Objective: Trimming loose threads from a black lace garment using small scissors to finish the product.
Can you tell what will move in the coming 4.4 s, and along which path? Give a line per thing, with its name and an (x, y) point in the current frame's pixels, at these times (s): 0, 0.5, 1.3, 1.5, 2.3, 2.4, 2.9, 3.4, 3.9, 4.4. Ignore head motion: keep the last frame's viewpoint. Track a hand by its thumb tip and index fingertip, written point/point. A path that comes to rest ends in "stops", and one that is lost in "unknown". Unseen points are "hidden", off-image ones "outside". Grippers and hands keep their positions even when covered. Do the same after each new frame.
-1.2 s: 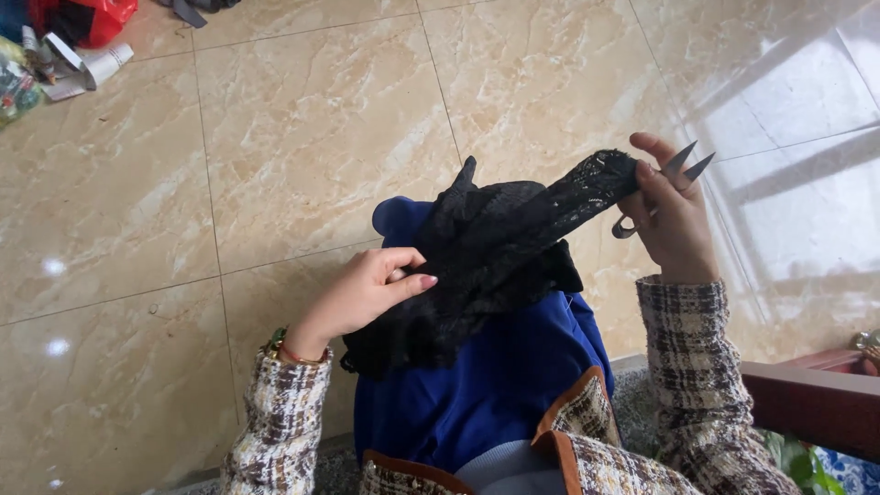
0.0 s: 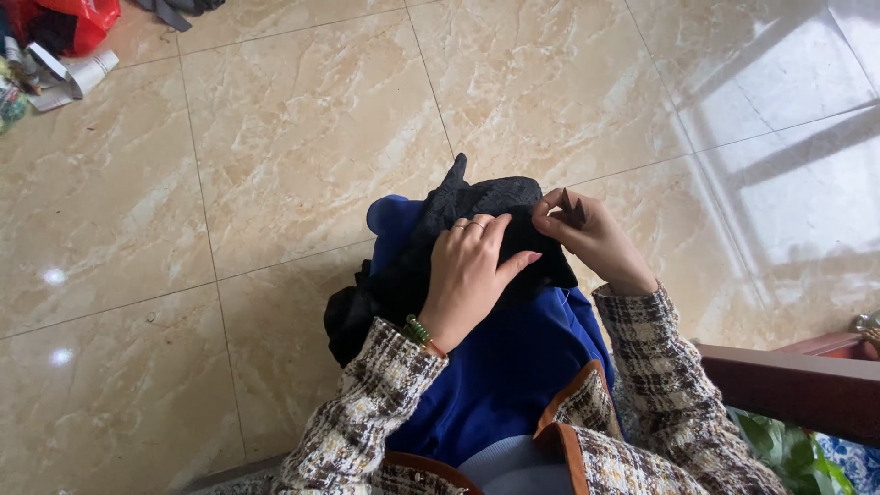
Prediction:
black lace garment: (474, 247) (470, 266) (477, 272) (481, 272) (448, 251) (448, 251) (448, 251) (490, 257) (496, 257) (487, 270)
small metal thread scissors: (572, 213) (578, 211) (618, 204) (589, 224) (568, 265) (565, 266) (563, 263) (617, 244) (619, 239) hidden
left hand: (532, 251)/(508, 220) (468, 213)/(468, 216) (494, 233)/(490, 217) (513, 238)/(509, 222) (558, 263)/(547, 248) (555, 262)/(547, 248) (540, 255)/(547, 237) (503, 260)/(486, 212) (497, 272)/(489, 218) (483, 255)/(478, 247)
right hand: (530, 221)/(529, 213) (541, 229)/(542, 201) (602, 182)/(593, 173) (584, 203)/(578, 180) (556, 241)/(556, 247) (555, 244)/(554, 247) (555, 240)/(552, 240) (591, 236)/(578, 220) (584, 239)/(583, 231) (571, 315)/(563, 314)

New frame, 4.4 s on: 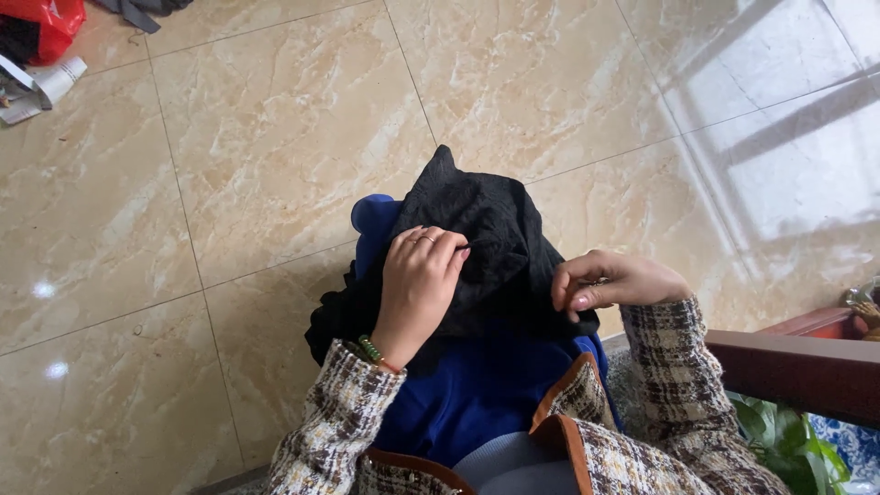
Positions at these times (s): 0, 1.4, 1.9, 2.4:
black lace garment: (474, 268) hidden (349, 459) (412, 392)

